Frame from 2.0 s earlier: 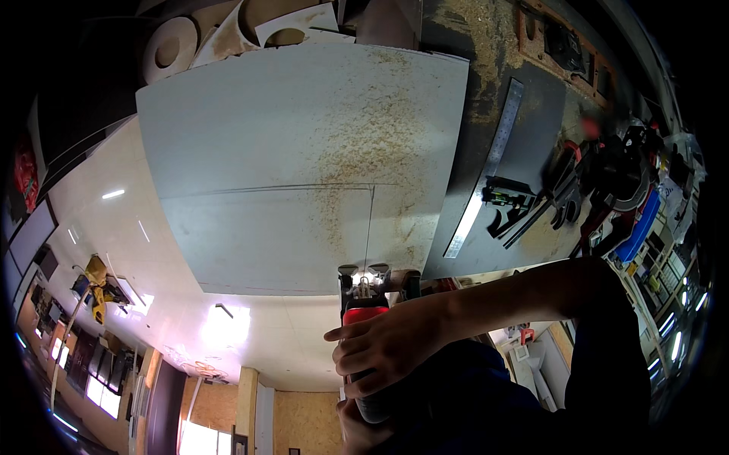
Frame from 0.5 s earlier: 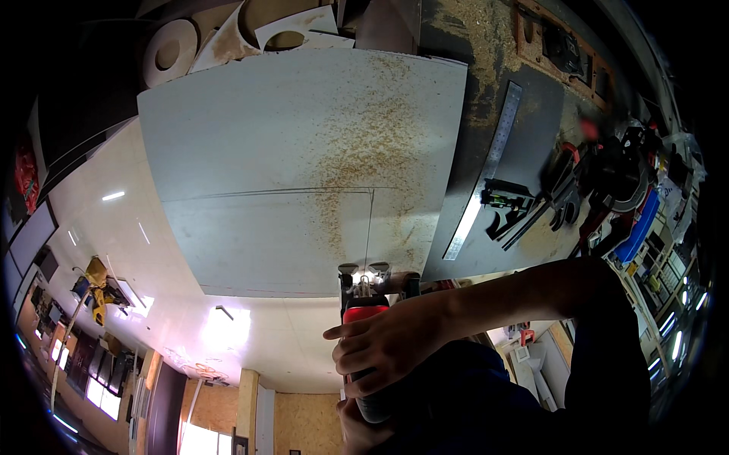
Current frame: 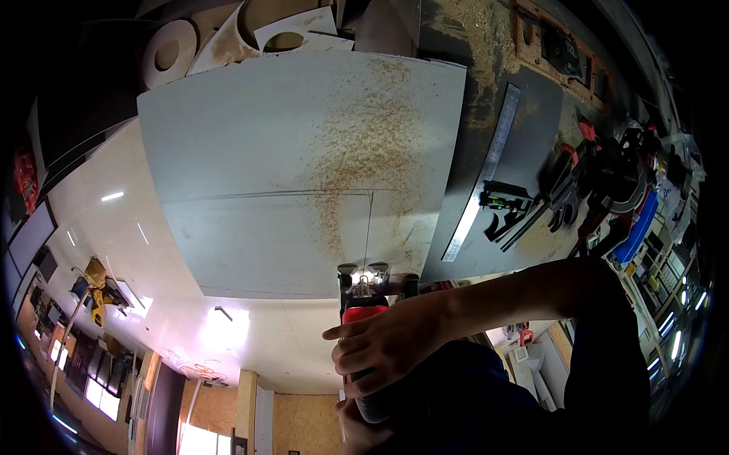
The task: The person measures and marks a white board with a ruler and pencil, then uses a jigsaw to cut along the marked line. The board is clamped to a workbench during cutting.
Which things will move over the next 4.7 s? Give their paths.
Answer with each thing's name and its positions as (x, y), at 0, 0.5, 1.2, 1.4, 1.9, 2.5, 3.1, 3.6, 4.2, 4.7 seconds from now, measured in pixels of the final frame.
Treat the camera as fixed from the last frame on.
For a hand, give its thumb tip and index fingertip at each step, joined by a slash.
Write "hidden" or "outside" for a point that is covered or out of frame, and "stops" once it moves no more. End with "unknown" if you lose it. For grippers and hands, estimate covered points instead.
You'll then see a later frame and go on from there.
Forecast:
left hand: (396, 399)/(385, 394) (396, 399)/(386, 394) (395, 398)/(384, 390) (392, 400)/(376, 375) (395, 402)/(377, 372) (397, 397)/(375, 369) (399, 399)/(386, 394) (402, 400)/(379, 386) stops

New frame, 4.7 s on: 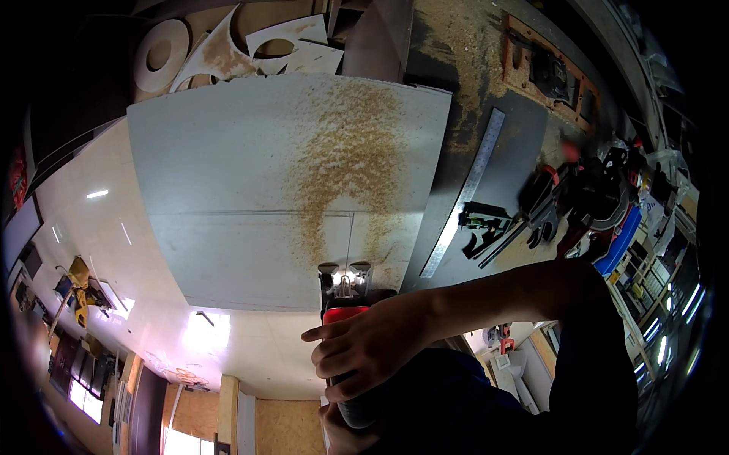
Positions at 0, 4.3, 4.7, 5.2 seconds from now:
left hand: (379, 403)/(360, 394) (379, 399)/(368, 394) (377, 402)/(364, 385) (378, 402)/(363, 376)

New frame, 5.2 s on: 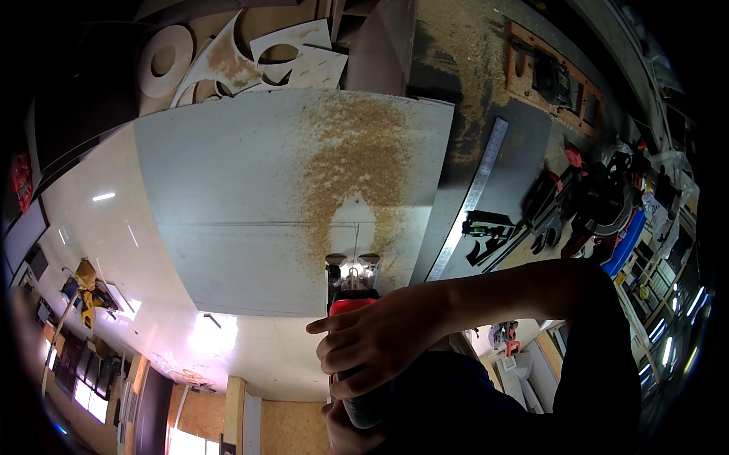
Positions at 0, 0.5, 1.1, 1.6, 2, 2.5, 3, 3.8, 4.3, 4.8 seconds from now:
red and black jigsaw: (354, 323) (354, 321) (354, 319) (354, 318) (354, 317) (355, 316) (353, 316) (358, 336) (374, 313) (353, 358)

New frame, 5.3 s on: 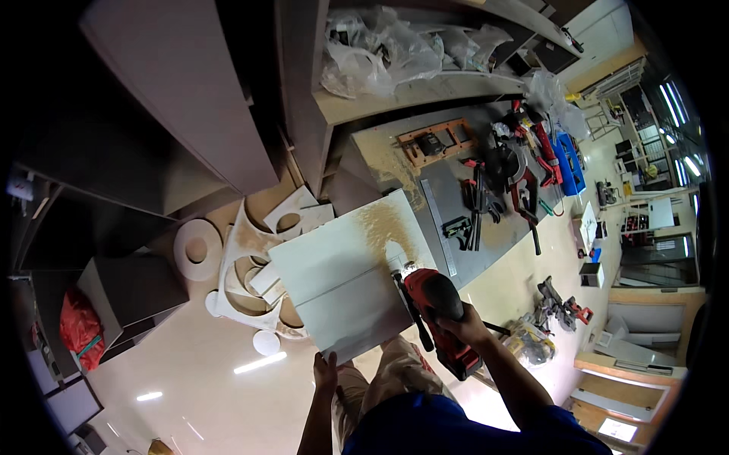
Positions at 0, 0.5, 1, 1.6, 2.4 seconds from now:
left hand: (329, 352)/(328, 351) (319, 360)/(311, 356) stops
right hand: (437, 321)/(435, 310) (437, 329)/(448, 297) (444, 342)/(453, 300) stops

